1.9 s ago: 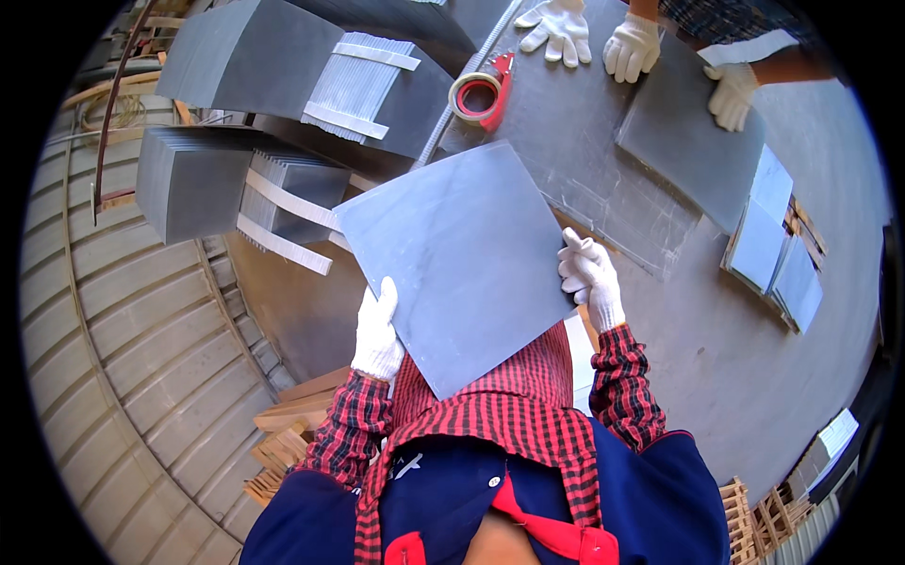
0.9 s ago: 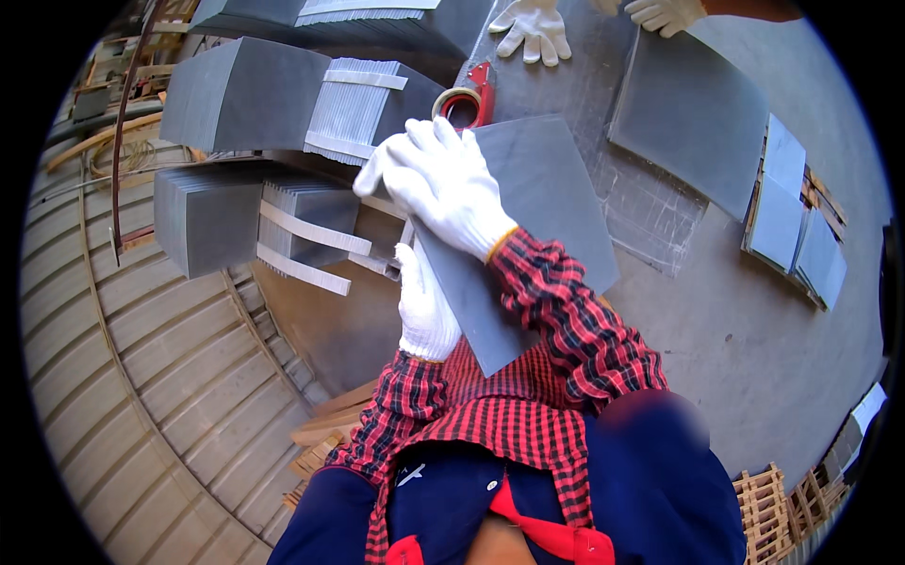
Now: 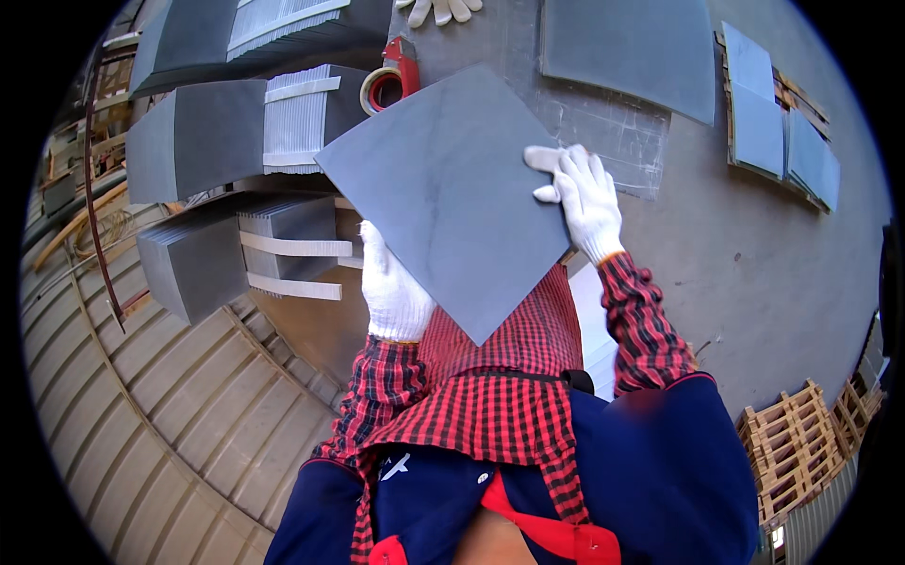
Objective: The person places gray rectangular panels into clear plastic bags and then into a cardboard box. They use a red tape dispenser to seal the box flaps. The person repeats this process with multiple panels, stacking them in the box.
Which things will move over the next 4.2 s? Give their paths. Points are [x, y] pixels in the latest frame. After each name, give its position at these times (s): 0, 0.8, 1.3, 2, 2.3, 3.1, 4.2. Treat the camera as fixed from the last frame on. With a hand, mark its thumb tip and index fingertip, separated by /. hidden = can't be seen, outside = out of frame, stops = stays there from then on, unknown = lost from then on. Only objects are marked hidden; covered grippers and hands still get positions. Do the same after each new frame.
gray square panel: [450, 195] [447, 197] [444, 207] [471, 194] [480, 193] [499, 188] [559, 129]
loose white wiping glove: [554, 169] [405, 139] [453, 89] [632, 266] [637, 368] hidden hidden
left hand: [360, 228]/[401, 194] [346, 239]/[386, 199] [357, 245]/[397, 210] [389, 220]/[410, 202] [412, 210]/[438, 205] [439, 199]/[471, 193] [379, 10]/outside
right hand: [543, 195]/[539, 179] [413, 164]/[399, 140] [458, 102]/[451, 88] [636, 280]/[637, 269] [639, 382]/[647, 372] [604, 351]/[616, 341] [626, 205]/[612, 179]

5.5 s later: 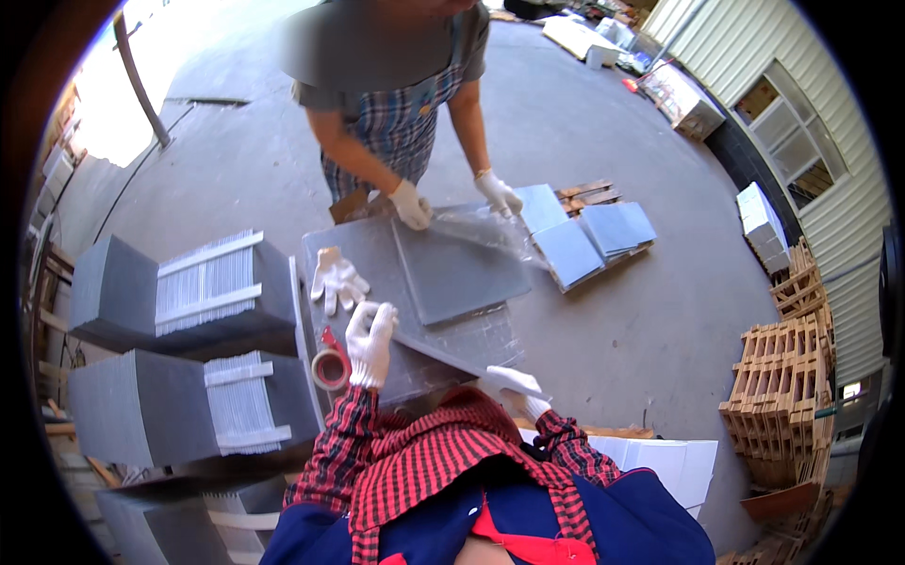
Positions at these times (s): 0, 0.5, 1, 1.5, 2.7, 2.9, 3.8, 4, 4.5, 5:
gray square panel: [445, 359] [457, 358] [460, 358] [461, 354] [458, 358] [458, 359] [472, 347] [506, 355] [516, 359] [518, 355]
left hand: [385, 306]/[388, 314] [389, 302]/[395, 308] [391, 296]/[396, 299] [392, 294]/[399, 298] [391, 300]/[395, 301] [393, 307]/[396, 300] [412, 337]/[409, 330] [444, 355]/[441, 346] [476, 350]/[456, 340] [478, 345]/[457, 331]
right hand: [500, 381]/[489, 371] [501, 381]/[492, 371] [498, 384]/[491, 371] [501, 382]/[493, 371] [500, 387]/[494, 369] [500, 386]/[494, 370] [511, 384]/[511, 373] [550, 397]/[544, 381] [558, 403]/[560, 385] [562, 395]/[564, 375]

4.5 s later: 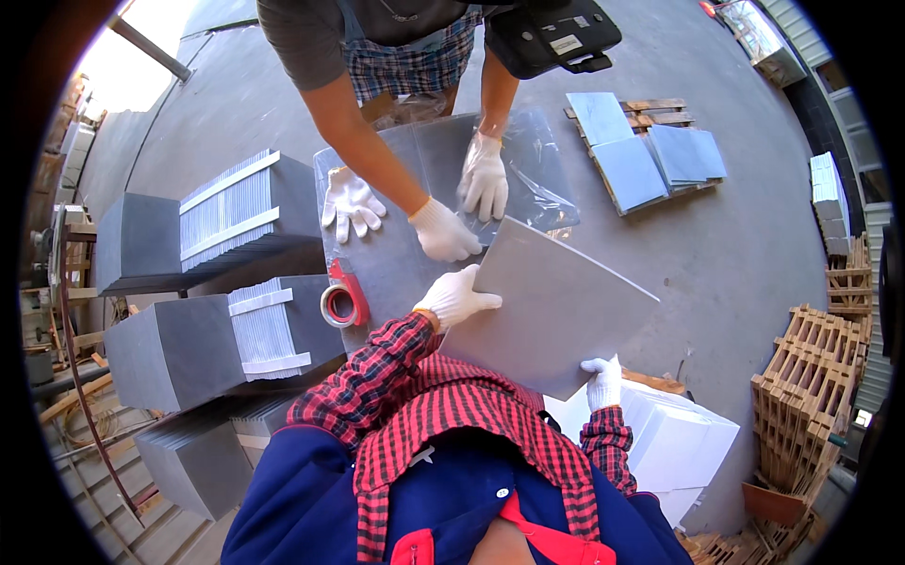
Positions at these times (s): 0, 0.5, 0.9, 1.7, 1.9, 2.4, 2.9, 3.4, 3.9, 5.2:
gray square panel: [549, 308] [553, 303] [550, 283] [563, 245] [547, 232] [511, 217] [522, 196] [504, 178] [498, 177] [496, 176]
left hand: [499, 299]/[480, 278] [503, 291]/[483, 267] [508, 271]/[490, 253] [517, 238]/[492, 222] [486, 244]/[462, 237] [459, 239]/[435, 236] [476, 196]/[454, 189] [449, 178]/[425, 177] [442, 176]/[427, 181] [437, 235]/[438, 228]
right hand: [589, 363]/[596, 340] [596, 355]/[603, 330] [604, 333]/[609, 309] [623, 284]/[624, 260] [613, 248]/[606, 229] [581, 213]/[568, 201] [590, 195]/[585, 192] [556, 146]/[558, 161] [555, 146]/[562, 166] [562, 185]/[581, 186]

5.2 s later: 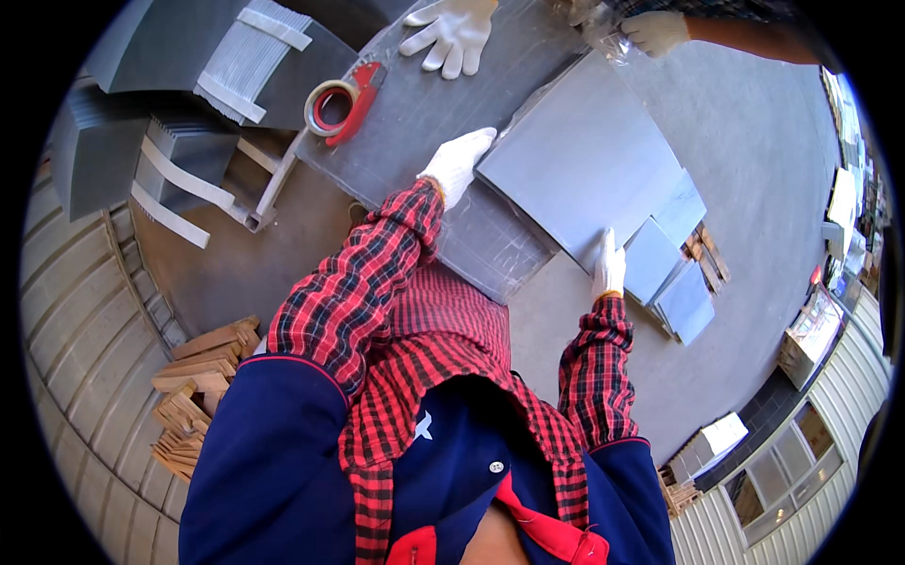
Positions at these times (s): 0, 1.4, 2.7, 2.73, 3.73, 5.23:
gray square panel: [583, 158] [591, 137] stops
loose white glove with yellow cuff: [452, 31] [452, 31] [452, 31] [452, 31] [452, 31] [88, 216]
left hand: [484, 142]/[489, 133] [421, 248]/[429, 224] [87, 210]/[72, 200] [84, 208]/[69, 199] [82, 200]/[69, 191] [75, 206]/[74, 192]
right hand: [612, 227]/[617, 239] [562, 193]/[583, 171] [228, 173]/[240, 164] [238, 176]/[250, 168] [583, 21]/[597, 30] [82, 226]/[87, 201]

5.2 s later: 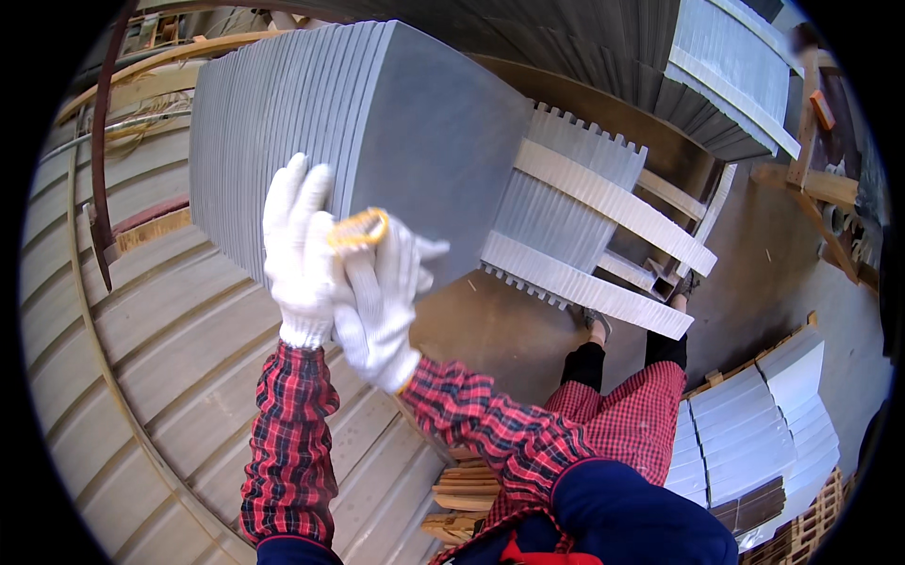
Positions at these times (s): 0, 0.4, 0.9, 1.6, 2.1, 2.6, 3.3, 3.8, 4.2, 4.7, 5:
gray square panel: [431, 162] [431, 162] [431, 162] [432, 163] [453, 189] [523, 299] [849, 446] hidden hidden hidden hidden
loose white glove with yellow cuff: [385, 251] [511, 192] [540, 116] [728, 44] [735, 60] stops
left hand: [332, 214]/[327, 168] [344, 201]/[336, 151] [340, 192]/[330, 149] [381, 224]/[326, 201] [452, 250]/[425, 217] [569, 411]/[584, 385] unknown
right hand: [347, 277]/[375, 209] [495, 191]/[509, 174] [531, 126]/[536, 117] [717, 66]/[711, 34] [457, 185]/[443, 170] [586, 328]/[588, 303] unknown

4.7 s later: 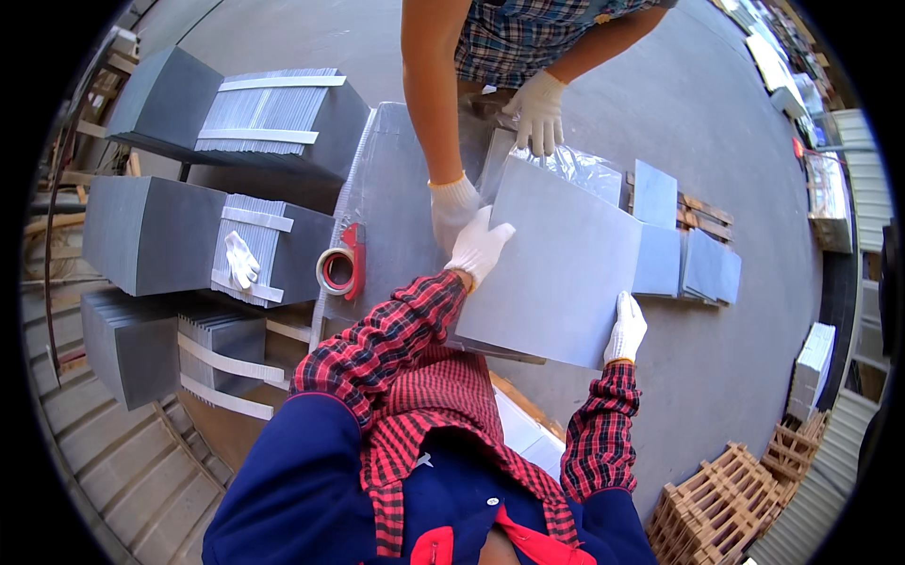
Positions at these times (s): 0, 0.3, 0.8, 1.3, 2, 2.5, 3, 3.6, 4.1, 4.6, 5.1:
gray square panel: [552, 264] [550, 226] [547, 217] [548, 214] [554, 204] [506, 181] [460, 202] [471, 192] [473, 213] [473, 216] [477, 210]
stack of gray panels: [552, 233] [552, 233] [552, 233] [552, 233] [554, 207] [516, 178] [486, 193] [502, 191] [501, 212] [489, 199] [493, 202]
left hand: [509, 229]/[496, 212] [505, 201]/[478, 182] [498, 199]/[480, 175] [486, 242]/[454, 228] [497, 241]/[459, 226] [460, 228]/[459, 212] [558, 176]/[573, 166] [534, 194]/[545, 194] [518, 214]/[539, 206] [509, 225]/[528, 216] [510, 178]/[531, 160]
right hand: [624, 295]/[622, 291] [617, 248]/[615, 246] [610, 240]/[609, 241] [635, 250]/[639, 249] [615, 248]/[615, 257] [519, 222]/[576, 206] [508, 203]/[548, 204] [542, 271]/[533, 235] [550, 272]/[545, 232] [456, 328]/[455, 320] [506, 534]/[512, 543]

